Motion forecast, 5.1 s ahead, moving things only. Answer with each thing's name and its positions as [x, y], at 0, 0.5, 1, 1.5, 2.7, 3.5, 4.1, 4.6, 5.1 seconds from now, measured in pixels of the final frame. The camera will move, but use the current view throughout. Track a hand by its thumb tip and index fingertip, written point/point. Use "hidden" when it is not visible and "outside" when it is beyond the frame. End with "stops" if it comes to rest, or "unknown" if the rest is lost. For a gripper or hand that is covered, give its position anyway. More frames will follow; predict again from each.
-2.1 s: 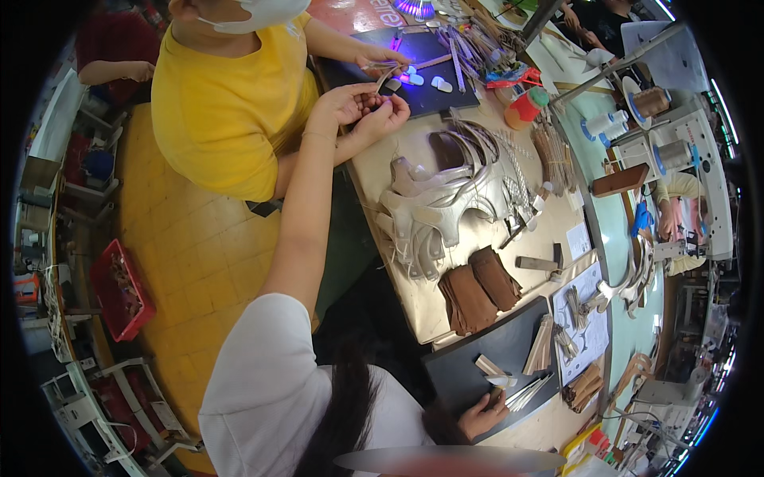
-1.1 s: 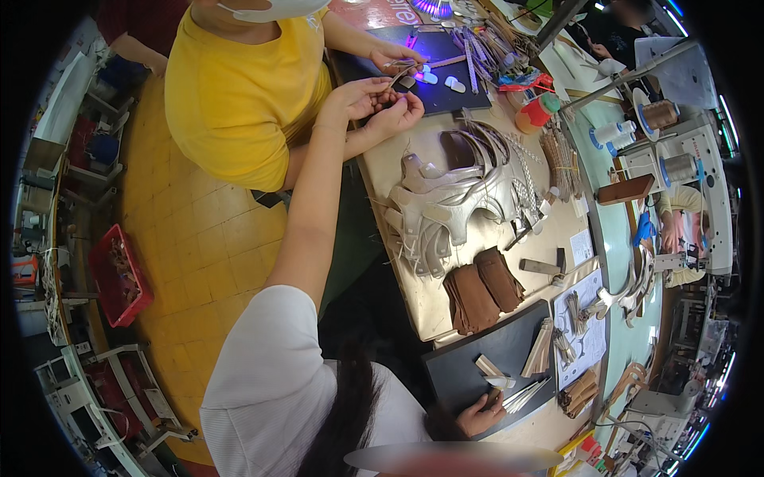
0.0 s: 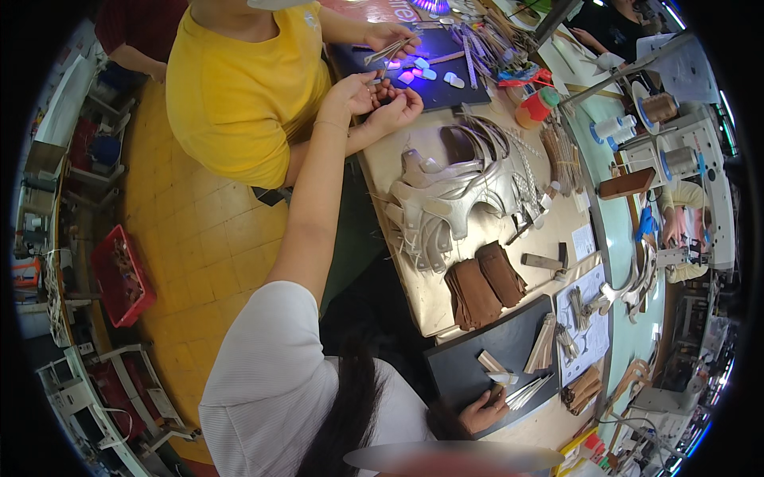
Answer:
left hand: [376, 72]/[384, 74] [365, 73]/[349, 57] [353, 67]/[317, 45] [351, 66]/[320, 42] [353, 56]/[337, 47] [482, 171]/[478, 162] [488, 392]/[510, 385] [503, 347]/[525, 339] [375, 95]/[366, 62]

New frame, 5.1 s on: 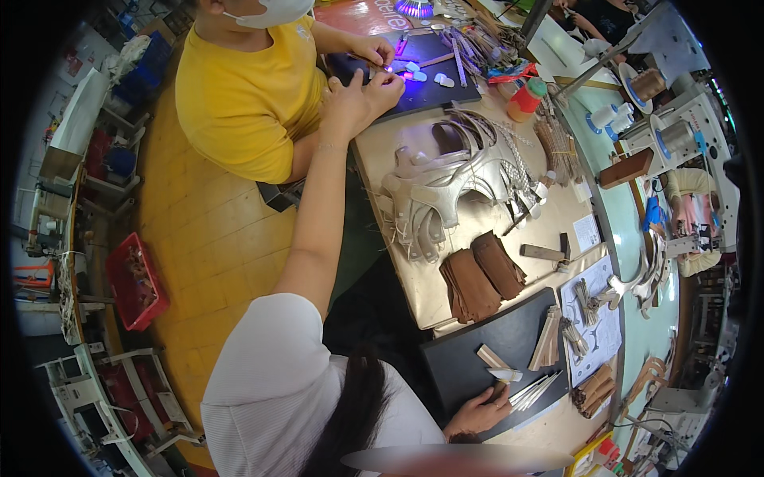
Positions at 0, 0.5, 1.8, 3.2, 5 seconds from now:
wooden-handled metal hammer: [501, 383] [502, 384] [502, 382] [502, 383] [509, 403]
tan and silver leather strip: [493, 359] [493, 359] [493, 359] [493, 359] [528, 399]
left hand: [368, 98]/[359, 69] [414, 177]/[421, 157] [405, 116]/[408, 90] [360, 63]/[367, 73] [476, 364]/[478, 359]
right hand: [492, 389]/[509, 386] [492, 389]/[510, 385] [492, 389]/[509, 386] [492, 389]/[509, 387] [500, 408]/[508, 402]

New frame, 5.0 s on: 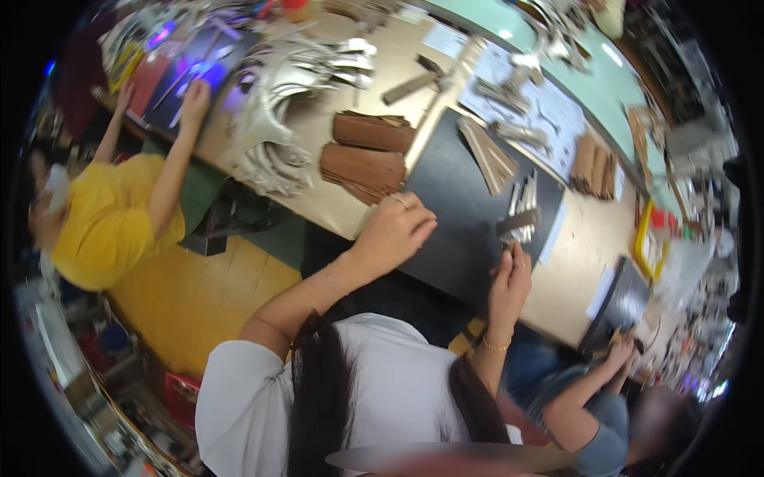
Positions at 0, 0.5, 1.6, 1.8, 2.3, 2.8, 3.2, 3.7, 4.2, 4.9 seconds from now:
wooden-handled metal hammer: [511, 240] [478, 233] [487, 236] [492, 234] [490, 225] [490, 225] [494, 224] [488, 224] [482, 226] [474, 228]
tan and silver leather strip: [517, 222] [449, 220] [464, 223] [467, 223] [467, 223] [464, 226] [473, 222] [466, 223] [460, 225] [452, 227]
left hand: [432, 227]/[430, 221] [464, 185]/[468, 211] [457, 225]/[467, 221] [457, 225]/[470, 222] [459, 230]/[469, 223] [454, 229]/[463, 225] [466, 226]/[473, 221] [460, 227]/[467, 222] [452, 227]/[462, 222] [442, 232]/[451, 226]
right hand: [505, 251]/[510, 239] [480, 250]/[488, 230] [487, 251]/[494, 231] [492, 251]/[500, 231] [488, 243]/[499, 219] [489, 244]/[501, 220] [493, 242]/[504, 219] [487, 242]/[496, 219] unknown

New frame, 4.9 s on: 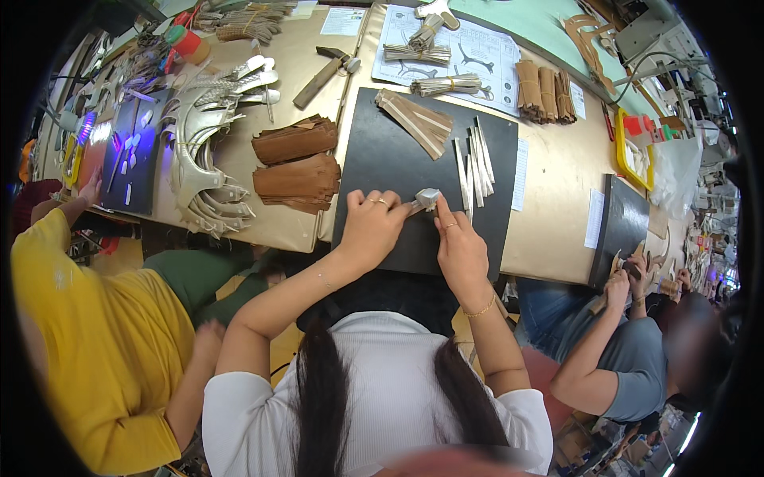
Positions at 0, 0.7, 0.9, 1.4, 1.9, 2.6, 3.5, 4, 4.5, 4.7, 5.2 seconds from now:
wooden-handled metal hammer: [431, 203] [416, 208] [430, 201] [411, 211] [406, 219] [410, 215] [406, 214] [407, 215] [400, 219] [395, 224] [388, 225]
tan and silver leather strip: [412, 207] [403, 212] [402, 213] [396, 218] [395, 217] [398, 221] [391, 222] [389, 224] [387, 226] [383, 227] [381, 227]
left hand: [401, 217]/[408, 208] [392, 223]/[401, 214] [386, 227]/[394, 215] [384, 232]/[390, 222] [385, 234]/[391, 225] [390, 232]/[385, 228] [381, 233]/[380, 228] [380, 234]/[376, 231] [377, 241]/[375, 231] stops
right hand: [437, 222]/[438, 193] [425, 230]/[423, 200] [438, 222]/[438, 191] [421, 233]/[419, 201] [418, 238]/[412, 210] [423, 232]/[417, 206] [418, 233]/[413, 202] [418, 233]/[412, 201] [411, 239]/[404, 206] [408, 242]/[397, 210] [404, 245]/[390, 216]

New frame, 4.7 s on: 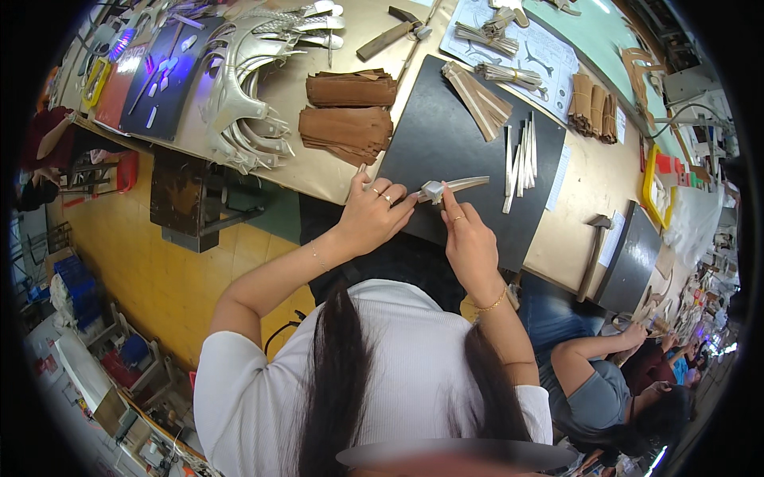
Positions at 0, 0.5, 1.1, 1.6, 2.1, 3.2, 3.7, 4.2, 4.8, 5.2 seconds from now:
wooden-handled metal hammer: [436, 194] [429, 194] [505, 194] [503, 184] [498, 189] [498, 191] [495, 190] [501, 191] [494, 186] [494, 185]
tan and silver leather strip: [420, 196] [418, 195] [476, 170] [469, 154] [442, 178] hidden hidden hidden [466, 175] [473, 173]
left hand: [408, 212]/[412, 198] [409, 212]/[412, 200] [455, 186]/[462, 178] [462, 180]/[465, 166] [451, 169]/[458, 159] [462, 191]/[462, 183] [467, 192]/[464, 187] [462, 185]/[464, 181] [458, 177]/[468, 166] [465, 179]/[475, 169]
right hand: [444, 215]/[441, 180] [440, 217]/[434, 185] [507, 211]/[511, 193] [505, 203]/[508, 183] [503, 209]/[506, 191] [499, 210]/[503, 193] [496, 207]/[501, 189] [506, 208]/[509, 194] [498, 204]/[505, 184] [499, 204]/[504, 184]

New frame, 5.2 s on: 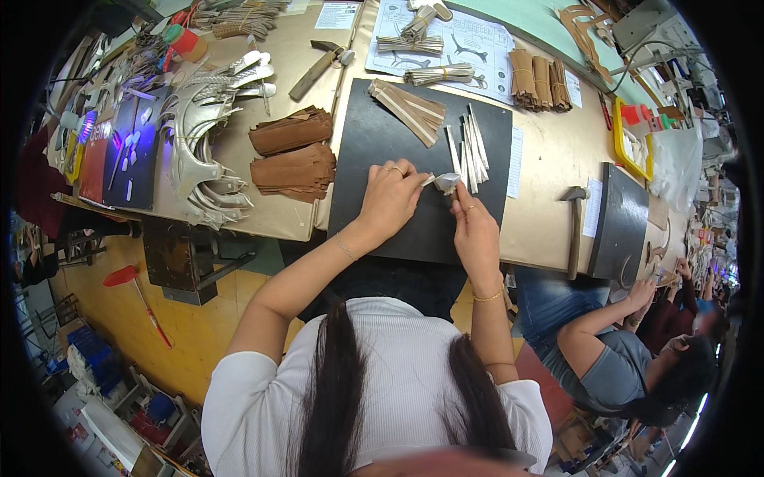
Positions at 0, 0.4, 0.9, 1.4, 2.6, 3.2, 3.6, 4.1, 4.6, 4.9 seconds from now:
wooden-handled metal hammer: [449, 187] [451, 184] [446, 177] [446, 177] [438, 180] [430, 192] [428, 195] [426, 198] [419, 200] [404, 202]
tan and silver leather strip: [426, 181] [429, 180] [429, 180] [425, 183] [418, 186] [407, 193] [403, 195] [400, 197] [396, 201] [395, 203]
left hand: [420, 189]/[427, 177] [420, 189]/[427, 181] [420, 191]/[427, 181] [414, 191]/[419, 186] [408, 196]/[412, 191] [398, 202]/[406, 192] [394, 204]/[401, 195] [389, 205]/[395, 200] [384, 215]/[390, 209] [384, 213]/[391, 206]
right hand: [457, 205]/[459, 183] [460, 202]/[462, 180] [455, 195]/[456, 171] [455, 196]/[454, 171] [443, 200]/[446, 168] [436, 211]/[436, 179] [433, 213]/[433, 182] [434, 216]/[432, 185] [428, 217]/[425, 186] [420, 217]/[415, 185]

